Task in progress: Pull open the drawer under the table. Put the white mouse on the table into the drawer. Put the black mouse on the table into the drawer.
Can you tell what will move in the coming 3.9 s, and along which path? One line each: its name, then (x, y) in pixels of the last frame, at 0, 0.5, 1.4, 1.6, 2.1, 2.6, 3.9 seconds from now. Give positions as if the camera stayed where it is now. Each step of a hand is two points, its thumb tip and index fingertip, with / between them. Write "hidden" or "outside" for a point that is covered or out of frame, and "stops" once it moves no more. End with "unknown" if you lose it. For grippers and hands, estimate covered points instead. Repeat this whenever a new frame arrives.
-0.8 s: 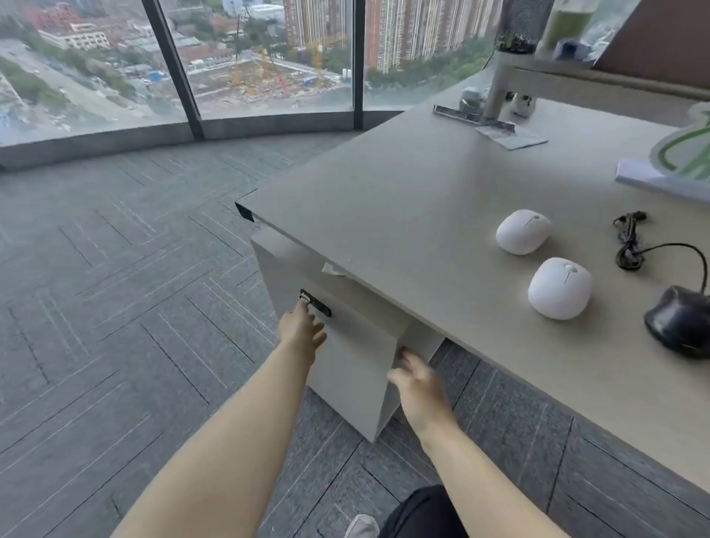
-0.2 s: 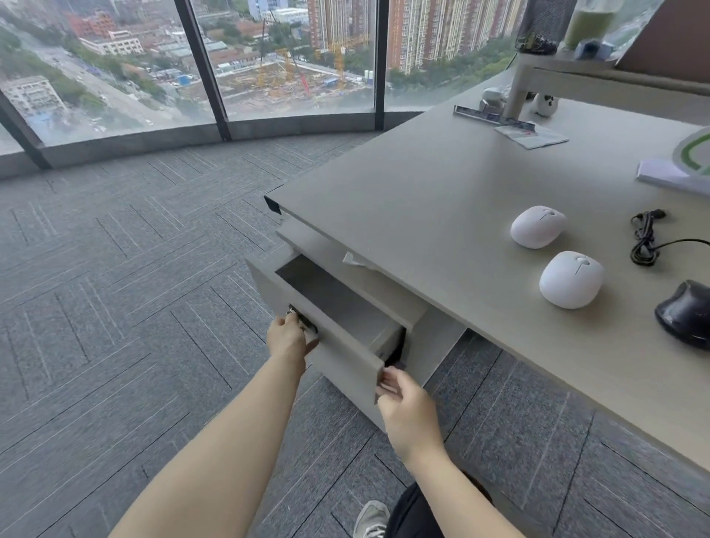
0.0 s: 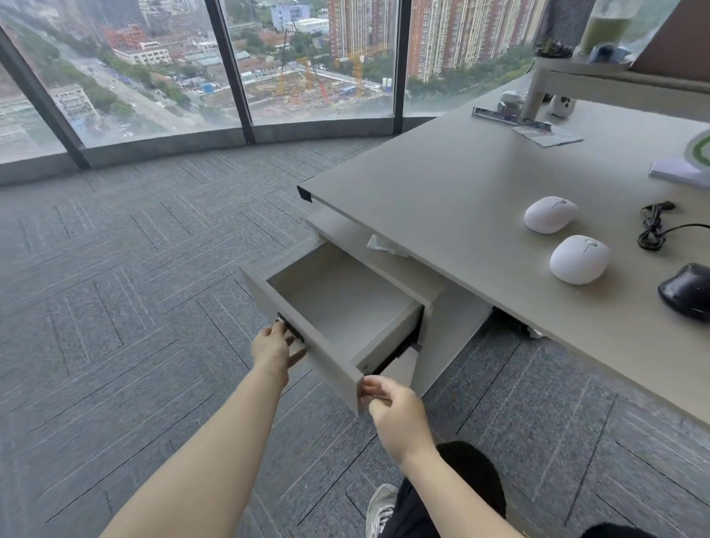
beige cabinet drawer: (333, 314) (290, 356) (312, 306) stops
white wireless mouse: (550, 214) (550, 214) (539, 216) (535, 216) (393, 218) (302, 321) (316, 309)
white wireless mouse: (579, 260) (579, 260) (575, 253) (586, 253) (507, 237) hidden hidden
black wired mouse: (687, 292) (687, 292) (687, 292) (687, 292) (687, 292) hidden outside
left hand: (285, 325)/(289, 325) (204, 381)/(216, 378) (537, 211)/(546, 197) (568, 216)/(576, 206) (428, 221)/(414, 199) (304, 313)/(294, 314) outside
right hand: (377, 405)/(359, 383) (302, 478)/(272, 477) (556, 251)/(574, 227) (571, 262)/(576, 245) (502, 255)/(507, 223) (353, 329)/(348, 308) outside

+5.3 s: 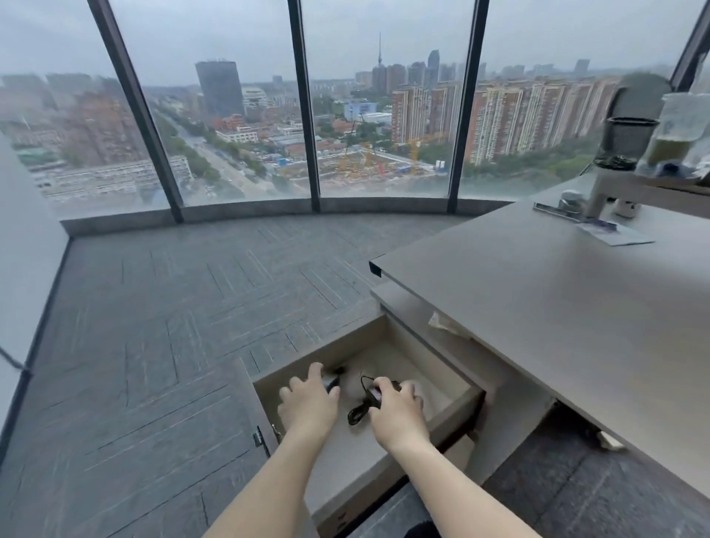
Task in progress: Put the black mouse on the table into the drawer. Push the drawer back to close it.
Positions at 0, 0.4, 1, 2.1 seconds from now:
beige cabinet drawer: (355, 427) (355, 427) (353, 431) (405, 374)
black wired mouse: (327, 384) (326, 417) (316, 452) (316, 452)
long black wired mouse: (382, 395) (363, 421) (364, 451) (364, 451)
left hand: (336, 384)/(318, 368) (341, 435)/(311, 415) (238, 439)/(239, 430) (405, 386)/(394, 383)
right hand: (376, 405)/(376, 383) (361, 446)/(369, 407) (322, 509)/(345, 526) (445, 438)/(464, 432)

